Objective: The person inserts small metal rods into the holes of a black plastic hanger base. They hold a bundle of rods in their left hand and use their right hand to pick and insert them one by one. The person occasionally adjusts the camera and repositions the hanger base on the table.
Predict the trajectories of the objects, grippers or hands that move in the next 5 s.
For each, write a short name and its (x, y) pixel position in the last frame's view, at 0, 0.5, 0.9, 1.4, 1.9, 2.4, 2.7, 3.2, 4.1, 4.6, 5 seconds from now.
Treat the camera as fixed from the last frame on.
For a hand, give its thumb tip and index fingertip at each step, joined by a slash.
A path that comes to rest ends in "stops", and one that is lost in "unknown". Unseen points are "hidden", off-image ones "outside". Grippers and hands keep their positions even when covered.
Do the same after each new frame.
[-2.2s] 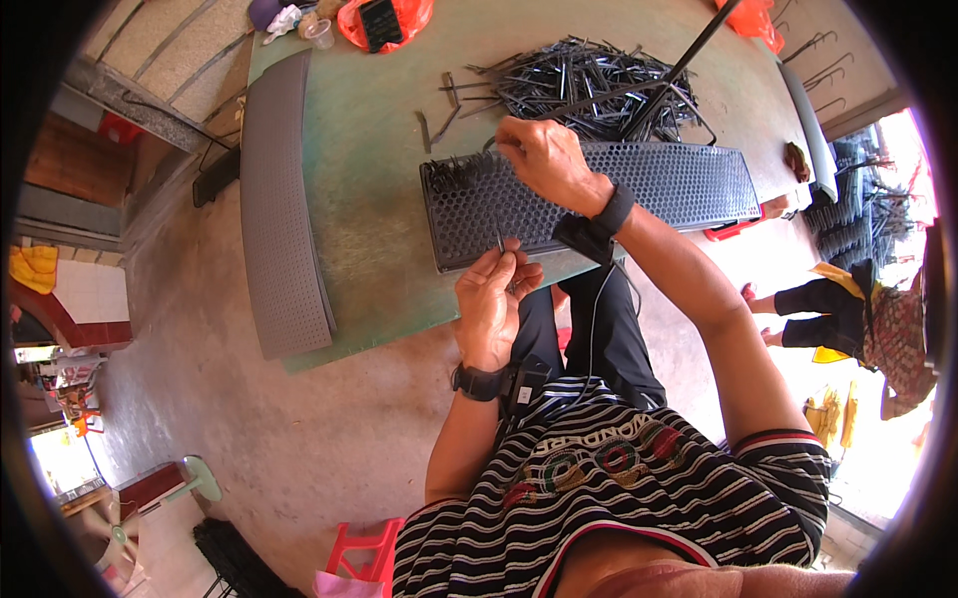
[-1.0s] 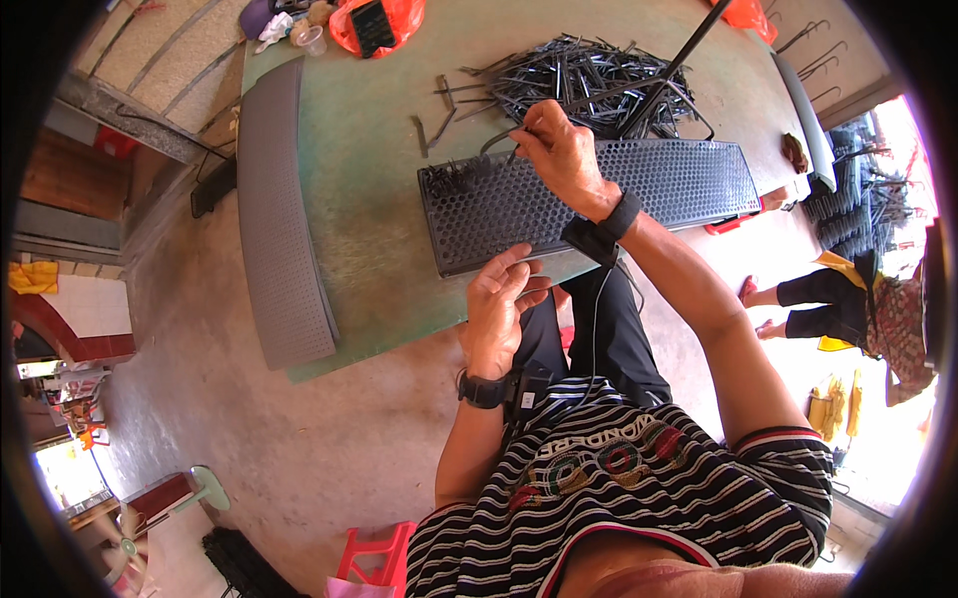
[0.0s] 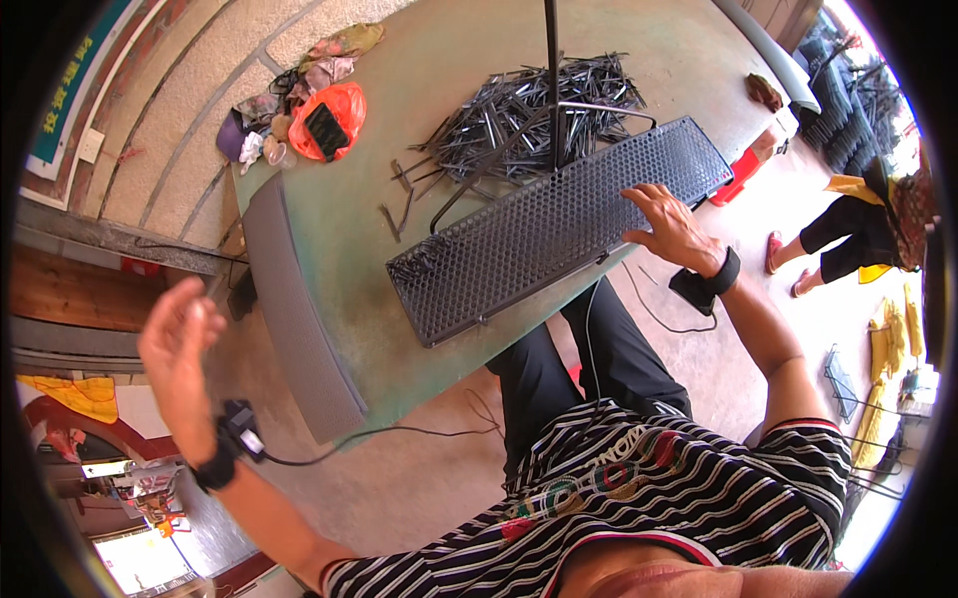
bundle of thin black rods: hidden hidden hidden (477, 148) (473, 142) (446, 165) (447, 167) (435, 171) (433, 154) (432, 148) (401, 162)
left hand: (191, 302)/(192, 280) (390, 147)/(365, 127) (472, 153)/(436, 129) (472, 162)/(446, 150) (474, 158)/(456, 150) (437, 185)/(434, 170) (434, 197)/(430, 185) (430, 205)/(414, 179) (425, 183)/(424, 169) (412, 172)/(406, 160) (398, 188)/(393, 180)
right hand: (631, 238)/(628, 196) (643, 256)/(639, 204) (646, 267)/(643, 209) stops

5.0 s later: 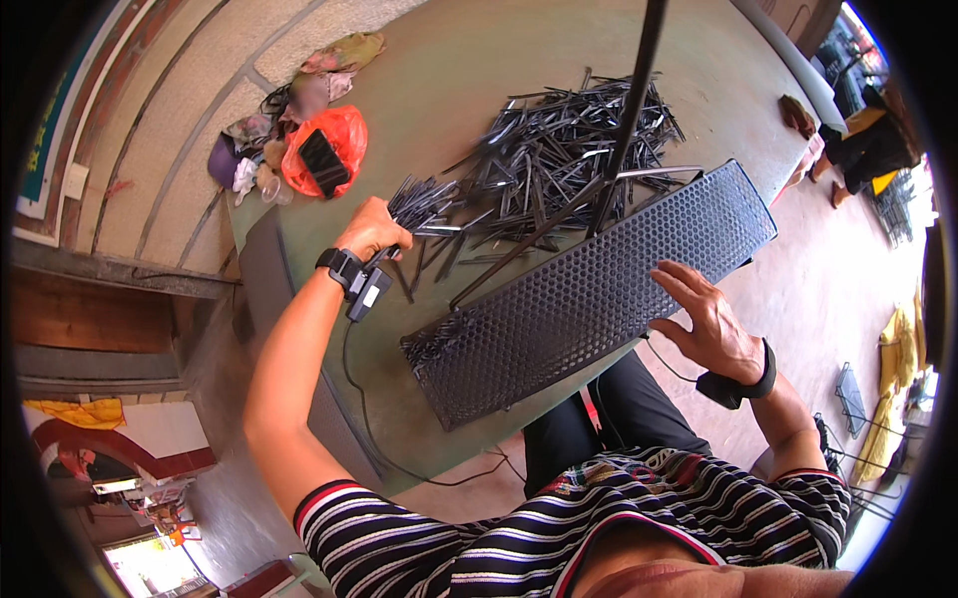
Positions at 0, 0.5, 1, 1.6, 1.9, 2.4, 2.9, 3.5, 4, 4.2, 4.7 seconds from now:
bundle of thin black rods: (410, 212) (373, 259) (372, 286) (381, 293) (388, 283) (381, 287) (374, 299) (382, 433) (490, 477) (487, 460) (501, 440)
left hand: (408, 243)/(402, 233) (395, 268)/(393, 262) (405, 287)/(386, 278) (399, 288)/(375, 273) (403, 286)/(388, 279) (398, 292)/(388, 288) (386, 290)/(376, 288) (355, 421)/(350, 402) (546, 469)/(508, 446) (525, 462)/(502, 431) (545, 441)/(528, 416)
right hand: (656, 332)/(655, 273) (413, 286)/(384, 270) (358, 304)/(370, 293) (353, 292)/(365, 284) (357, 260)/(374, 262) (362, 243)/(378, 238) (335, 278)/(348, 245) (463, 420)/(450, 401) (535, 423)/(497, 437) (538, 401)/(497, 411) (539, 389)/(508, 415)

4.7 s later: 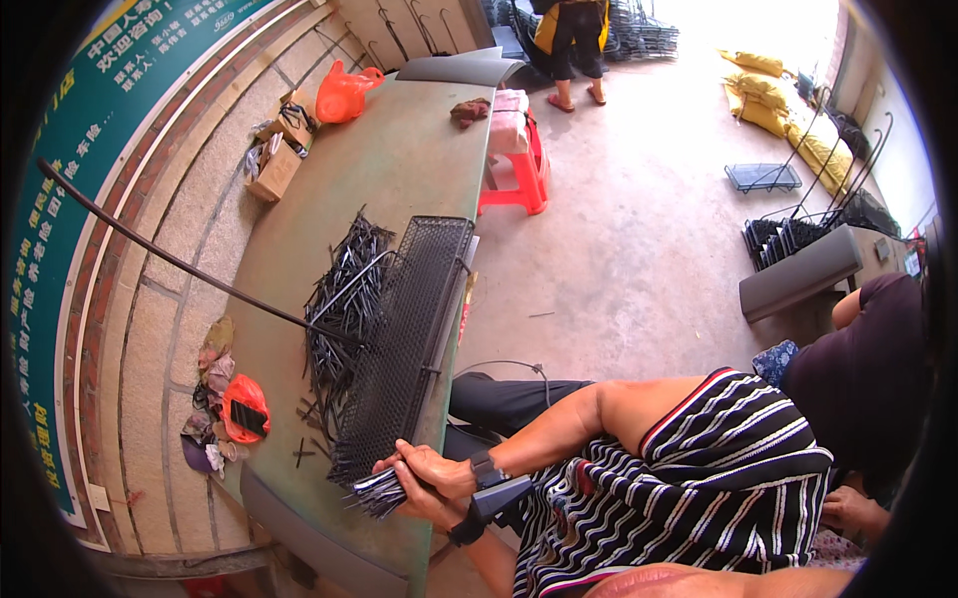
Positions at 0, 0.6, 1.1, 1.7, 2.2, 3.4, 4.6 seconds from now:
bundle of thin black rods: (383, 489) (430, 505) (422, 508) (409, 508) (406, 511) (400, 522) (397, 539)
left hand: (393, 471)/(379, 465) (431, 507)/(434, 488) (434, 501)/(429, 493) (420, 501)/(413, 494) (410, 496)/(407, 497) (393, 518)/(394, 511) (389, 525)/(396, 526)
right hand: (389, 449)/(389, 475) (386, 504)/(391, 505) (373, 480)/(362, 469) (399, 486)/(403, 482) (390, 478)/(394, 478) (271, 390)/(255, 390) (595, 73)/(597, 58)

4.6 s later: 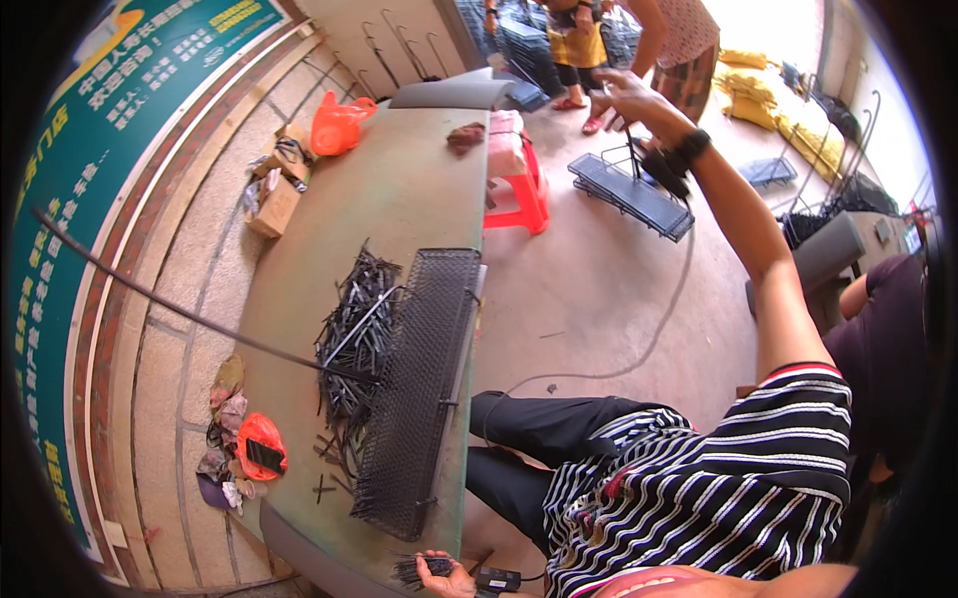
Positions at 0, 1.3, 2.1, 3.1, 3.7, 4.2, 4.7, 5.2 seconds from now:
right hand: (593, 92)/(592, 75) (566, 198)/(556, 188) (776, 146)/(781, 134) (475, 269)/(472, 244) (483, 298)/(483, 279) (488, 299)/(490, 286) (526, 166)/(530, 139) (619, 52)/(629, 39)

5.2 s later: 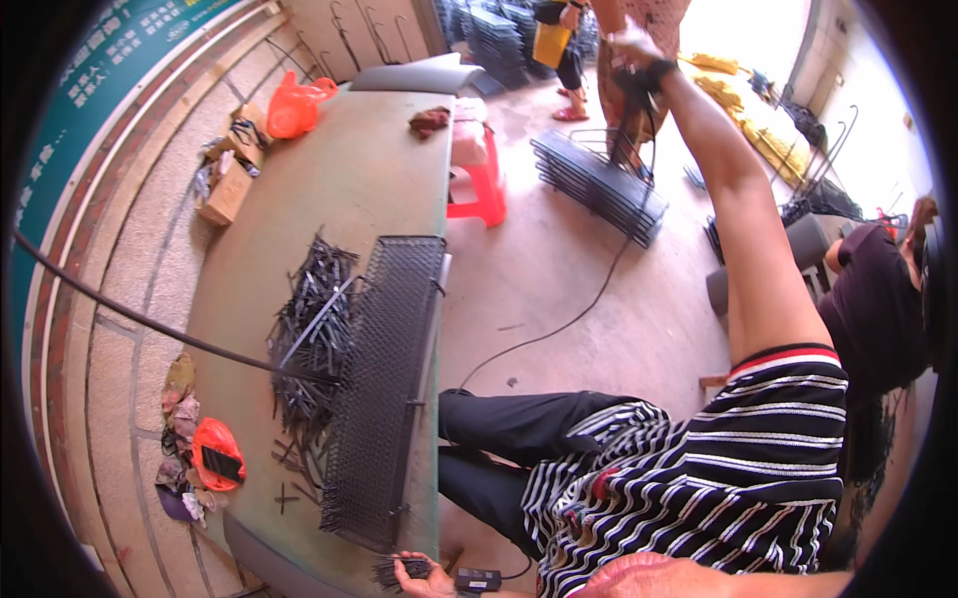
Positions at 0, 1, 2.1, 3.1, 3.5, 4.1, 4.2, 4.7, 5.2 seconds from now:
bundle of thin black rods: (404, 570) (415, 589) (419, 587) (414, 584) (405, 560) (414, 547) (411, 552) (417, 562) (411, 571)
single thin black rod: hidden hidden hidden hidden hidden (414, 529) (417, 530) (422, 475) (396, 475)
left hand: (391, 562)/(387, 555) (407, 580)/(404, 573) (409, 581)/(408, 576) (416, 572)/(411, 573) (414, 549)/(409, 543) (413, 541)/(409, 533) (413, 546)/(410, 539) (417, 550)/(416, 548) (413, 558)/(410, 556)
right hand: (607, 43)/(618, 32) (478, 366)/(474, 360) (494, 312)/(492, 304) (380, 486)/(376, 483) (393, 539)/(394, 532) (390, 520)/(394, 514) (382, 519)/(390, 513) (388, 454)/(387, 450) (367, 454)/(365, 450)

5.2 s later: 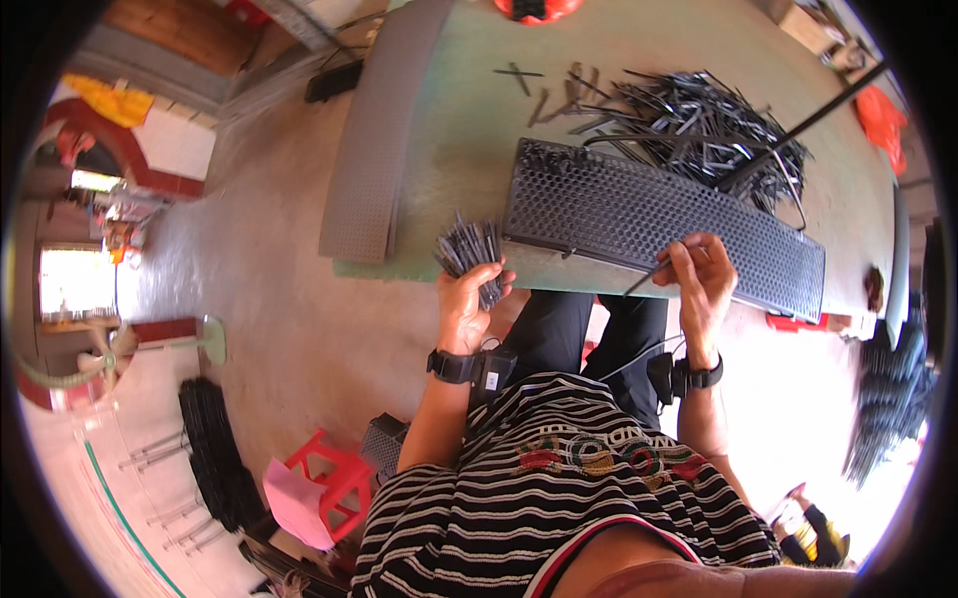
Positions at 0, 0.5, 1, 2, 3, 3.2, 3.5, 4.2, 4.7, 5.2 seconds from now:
bundle of thin black rods: (473, 260) (480, 249) (470, 249) (463, 263) (499, 280) (502, 279) (544, 282) (564, 302) (564, 294) (563, 292)
single thin black rod: (647, 277) (569, 187) (529, 166) hidden hidden hidden hidden hidden hidden hidden
left hand: (496, 265)/(495, 257) (501, 256)/(502, 249) (491, 254)/(493, 246) (476, 266)/(481, 254) (510, 288)/(514, 269) (521, 285)/(525, 276) (561, 292)/(563, 289) (577, 320)/(586, 299) (578, 311)/(585, 294) (576, 305)/(581, 290)
right hand: (676, 245)/(679, 242) (585, 178)/(596, 173) (536, 165)/(541, 155) unknown

